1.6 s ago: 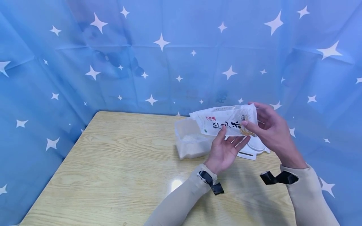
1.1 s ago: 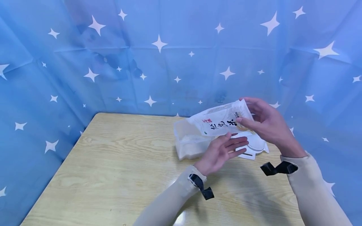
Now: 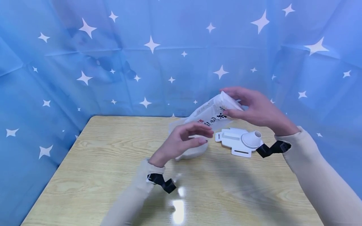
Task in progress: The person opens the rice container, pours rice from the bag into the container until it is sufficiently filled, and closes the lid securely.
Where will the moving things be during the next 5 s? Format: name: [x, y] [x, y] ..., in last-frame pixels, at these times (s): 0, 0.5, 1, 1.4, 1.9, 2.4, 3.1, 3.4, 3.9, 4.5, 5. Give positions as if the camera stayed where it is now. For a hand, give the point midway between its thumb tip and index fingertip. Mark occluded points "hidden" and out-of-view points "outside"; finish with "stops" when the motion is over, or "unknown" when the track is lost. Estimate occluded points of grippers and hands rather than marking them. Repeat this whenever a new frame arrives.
white rice bag: [212, 114] [207, 116] [199, 116] [197, 115] [191, 113] [190, 113] [191, 114] [187, 109] [178, 102] [184, 103] [195, 106]
left hand: [213, 135] [194, 111] [198, 113] [194, 111] [186, 107] [185, 108] [185, 108] [181, 106] [170, 103] [174, 108] [185, 114]
right hand: [226, 103] [216, 102] [203, 105] [202, 102] [207, 101] [207, 106] [210, 109] [213, 107] [219, 108] [214, 118] [205, 118]

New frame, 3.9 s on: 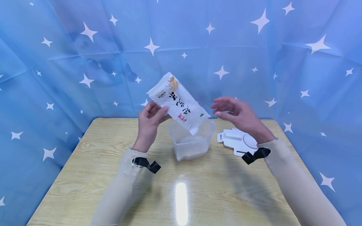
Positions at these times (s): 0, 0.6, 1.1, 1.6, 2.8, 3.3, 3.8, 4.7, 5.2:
white rice bag: [178, 103] [185, 104] [196, 107] [204, 110] [250, 103] [254, 114] [267, 123] [282, 153] [283, 159]
left hand: [170, 104] [174, 110] [186, 115] [194, 121] [179, 127] [182, 134] stops
right hand: [219, 108] [214, 118] [205, 119] [210, 115] [255, 108] [267, 118] [285, 124] [298, 146] unknown

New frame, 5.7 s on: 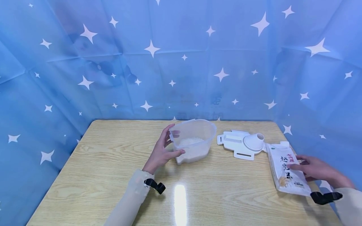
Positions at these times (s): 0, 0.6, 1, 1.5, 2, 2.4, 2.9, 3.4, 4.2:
right hand: [298, 162] [296, 154] [288, 144] [275, 138] [259, 135] [249, 135] [242, 137] [238, 137] [237, 138]

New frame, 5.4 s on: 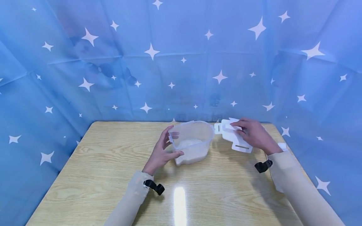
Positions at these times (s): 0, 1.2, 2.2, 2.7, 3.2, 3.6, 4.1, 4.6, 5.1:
white lid with measuring cup: [236, 134] [230, 124] [210, 125] [201, 127] [194, 131] [190, 133] [187, 135] stops
right hand: [238, 128] [234, 119] [211, 120] [202, 122] [194, 126] [189, 129] [186, 131] stops

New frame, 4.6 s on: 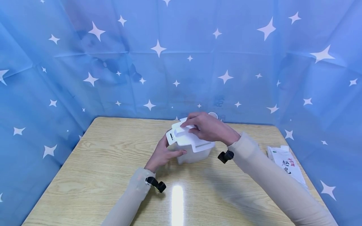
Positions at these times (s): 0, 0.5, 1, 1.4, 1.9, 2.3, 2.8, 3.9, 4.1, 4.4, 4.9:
left hand: [187, 140] [187, 140] [187, 140] [187, 139] [180, 137] [186, 141] [194, 147] [199, 145] stops
right hand: [190, 130] [190, 130] [190, 131] [197, 127] [213, 124] [219, 132] [211, 138] [207, 143] stops

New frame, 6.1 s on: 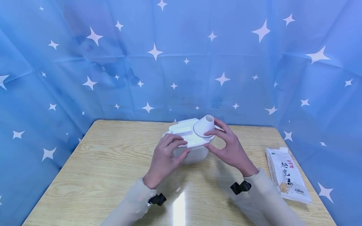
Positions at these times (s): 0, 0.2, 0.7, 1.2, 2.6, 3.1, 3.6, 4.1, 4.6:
left hand: [193, 148] [190, 146] [176, 137] [172, 138] [175, 137] [175, 137] [175, 136] [176, 139] [178, 141]
right hand: [210, 141] [213, 138] [221, 126] [218, 129] [215, 132] [215, 133] [215, 132] [212, 134] [212, 132]

